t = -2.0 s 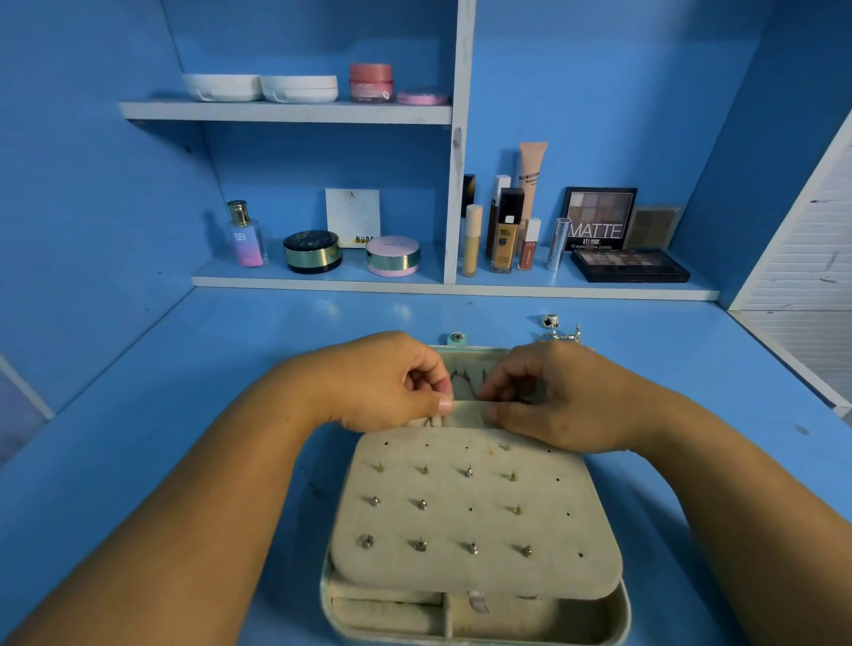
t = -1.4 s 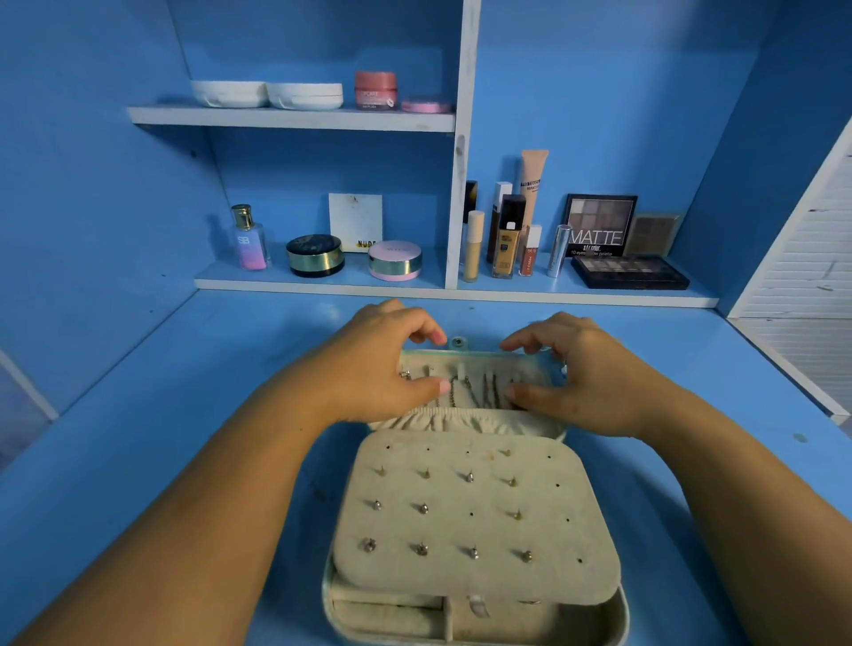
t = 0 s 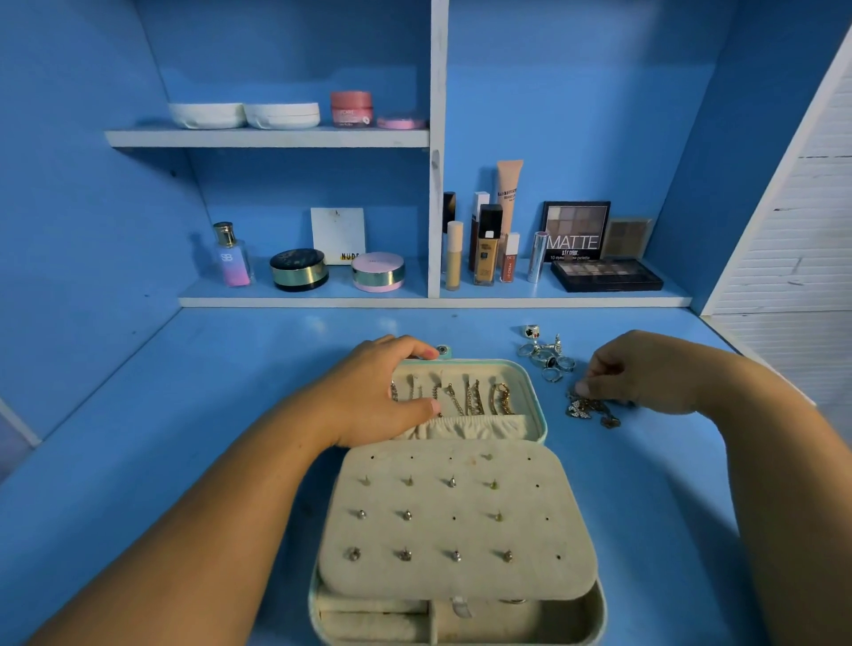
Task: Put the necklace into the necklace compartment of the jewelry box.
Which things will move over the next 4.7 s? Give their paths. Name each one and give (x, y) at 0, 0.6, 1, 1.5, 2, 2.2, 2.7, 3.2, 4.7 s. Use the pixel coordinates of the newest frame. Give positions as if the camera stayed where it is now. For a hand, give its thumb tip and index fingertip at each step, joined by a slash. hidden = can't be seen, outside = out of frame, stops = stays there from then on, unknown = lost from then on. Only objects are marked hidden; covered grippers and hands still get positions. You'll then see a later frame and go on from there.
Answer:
gold pendant necklace: (580, 406) (577, 378) (568, 305) (504, 313) (563, 287) (578, 274) (501, 274) (412, 345) (448, 321)
left hand: (441, 402)/(442, 354) (441, 402)/(443, 353) (442, 403)/(443, 353) (524, 396)/(524, 373) (488, 341)/(514, 349) (464, 323)/(491, 330) (388, 262)/(400, 258) (375, 253)/(391, 244) (420, 274)/(438, 253)
right hand: (570, 388)/(597, 400) (567, 389)/(581, 389) (585, 284)/(577, 286) (511, 319)/(507, 311) (577, 254)/(585, 260) (623, 242)/(629, 253) (590, 277)/(597, 286) (534, 365)/(539, 368) (437, 378)/(431, 389)

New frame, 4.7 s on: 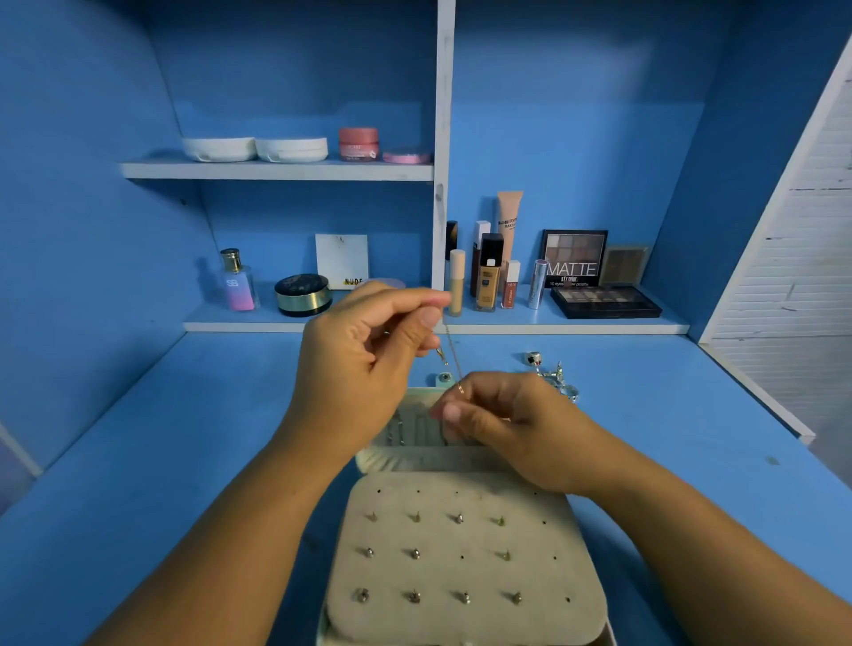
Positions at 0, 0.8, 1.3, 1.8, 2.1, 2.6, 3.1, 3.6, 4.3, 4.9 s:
gold pendant necklace: (453, 353) (462, 379) (455, 388) (464, 354) (445, 365) (415, 394) (412, 406) (401, 408) (410, 410) (419, 409)
left hand: (426, 307)/(443, 289) (430, 342)/(440, 335) (449, 359)/(457, 361) (450, 369)/(468, 384) (425, 374)/(435, 393) (402, 394)/(398, 416) (400, 395)/(397, 416) (403, 403)/(400, 424) (406, 408)/(409, 423) (418, 419)/(418, 424)
right hand: (441, 409)/(435, 420) (446, 306)/(450, 328) (450, 329)/(448, 355) (487, 308)/(478, 332) (469, 339)/(473, 361) (425, 386)/(450, 395) (435, 394)/(425, 397) (430, 402)/(406, 404) (435, 402)/(418, 406) (433, 398)/(417, 396)

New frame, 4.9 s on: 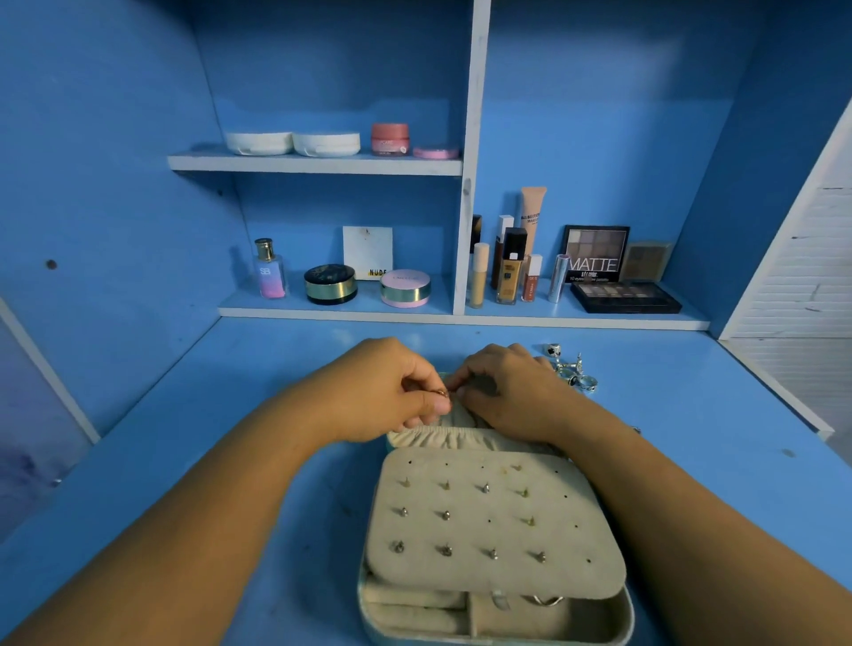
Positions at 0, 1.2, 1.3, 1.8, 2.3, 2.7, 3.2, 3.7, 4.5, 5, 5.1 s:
gold pendant necklace: (445, 394) (450, 401) (446, 413) (452, 402) (446, 408) stops
left hand: (445, 403)/(445, 407) (426, 402)/(425, 416) (427, 421)/(430, 415) (431, 428)/(428, 430) (428, 419)/(424, 428) (427, 419)/(425, 424) (428, 420)/(424, 424) (429, 423)/(421, 364) (428, 414)/(428, 365) stops
right hand: (458, 385)/(443, 383) (451, 391)/(432, 390) (453, 389)/(435, 386) (454, 388)/(437, 386) (457, 396)/(434, 397) (456, 412)/(432, 410) (441, 426)/(443, 438) (526, 378)/(526, 387) (595, 437)/(596, 424) (613, 431)/(633, 434) (608, 424)/(639, 432)

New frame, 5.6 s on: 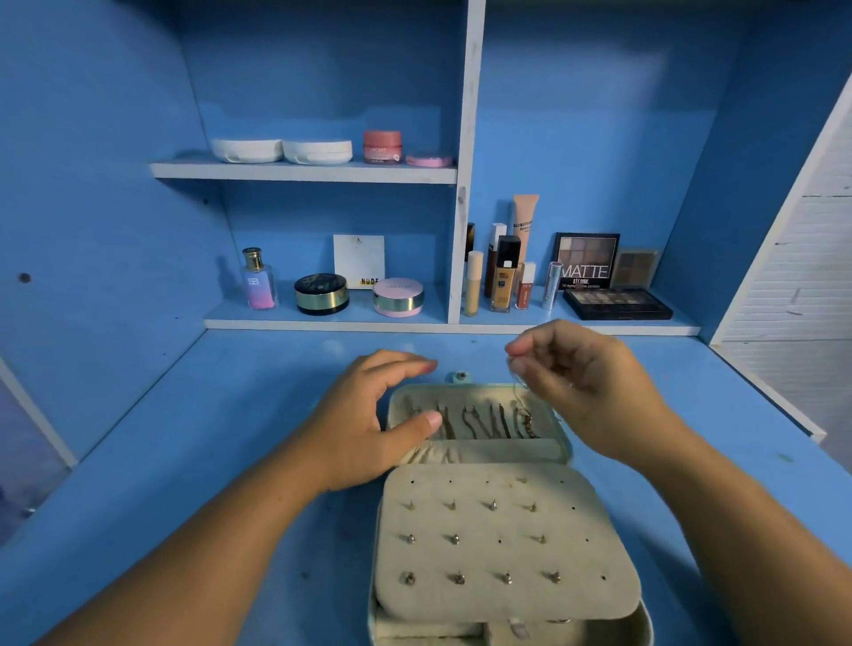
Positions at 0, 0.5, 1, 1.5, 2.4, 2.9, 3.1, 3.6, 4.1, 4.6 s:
silver chain necklace: (518, 393) (477, 422) (486, 354) (449, 344) (405, 402) (435, 361) (495, 407) (479, 390) (465, 375) (457, 389)
left hand: (439, 415)/(441, 365) (486, 433)/(490, 409) (434, 383)/(454, 382) (320, 303)/(329, 319) (411, 327)/(431, 323) (353, 326)/(364, 343) (377, 366)/(376, 364) (472, 419)/(475, 398) (444, 387)/(456, 405) (434, 390)/(438, 407)
right hand: (512, 368)/(507, 360) (459, 389)/(446, 366) (517, 338)/(514, 323) (539, 336)/(524, 328) (420, 446)/(397, 406) (479, 368)/(461, 391) (493, 357)/(467, 376) (446, 388)/(439, 398) (490, 355)/(478, 368) (483, 369)/(490, 384)

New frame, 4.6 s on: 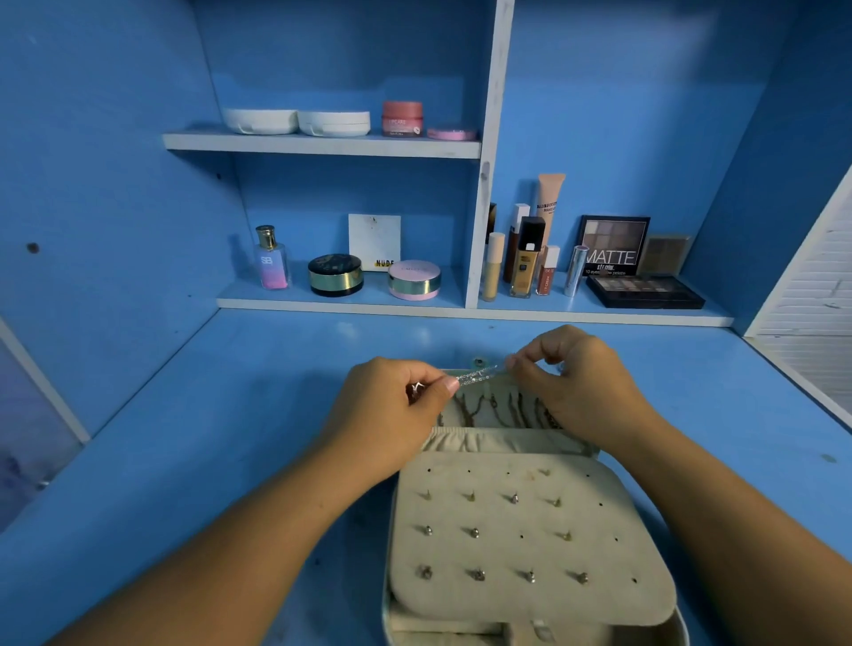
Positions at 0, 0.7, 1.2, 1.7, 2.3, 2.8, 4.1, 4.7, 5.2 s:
silver chain necklace: (477, 376) (467, 398) (473, 403) (469, 402) (492, 392) (495, 400) (476, 410) (475, 410) (490, 401)
left hand: (453, 376)/(457, 394) (457, 382)/(442, 412) (466, 395)/(462, 418) (465, 382)/(476, 399) (487, 390)/(493, 402) (487, 395)/(485, 409) (459, 419)/(452, 424) stops
right hand: (505, 356)/(512, 371) (483, 371)/(510, 381) (502, 383)/(473, 372) (477, 401)/(469, 390) (478, 360)/(500, 404) (489, 364)/(482, 385) (505, 389)/(489, 406) (501, 422)/(494, 430) (487, 423)/(480, 422)

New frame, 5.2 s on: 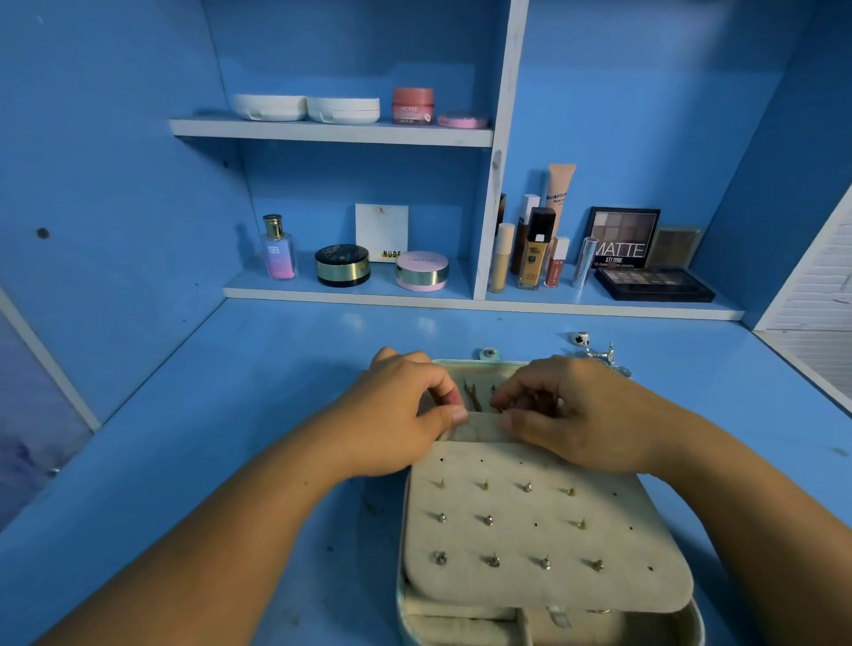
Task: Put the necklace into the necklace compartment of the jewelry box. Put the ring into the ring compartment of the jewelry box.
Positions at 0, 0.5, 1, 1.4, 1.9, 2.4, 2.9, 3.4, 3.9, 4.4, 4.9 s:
mint green jewelry box: (538, 506) (538, 506) (538, 506) (535, 503) (508, 474) (507, 482) (515, 490) (509, 474) stops
left hand: (468, 407)/(461, 411) (459, 403)/(455, 366) (447, 385)/(448, 347) (447, 385)/(447, 347) (443, 358)/(427, 328) (434, 359)/(428, 338) (434, 359)/(430, 346) (408, 350)/(429, 348) (439, 333)/(430, 324) (492, 394)/(438, 300) (487, 357)/(433, 303)
right hand: (499, 414)/(492, 412) (578, 366)/(555, 376) (562, 408)/(540, 413) (565, 371)/(564, 367) (558, 344)/(553, 352) (599, 584)/(500, 434) (585, 498)/(514, 412) (562, 358)/(552, 347) (557, 359)/(548, 342) stops

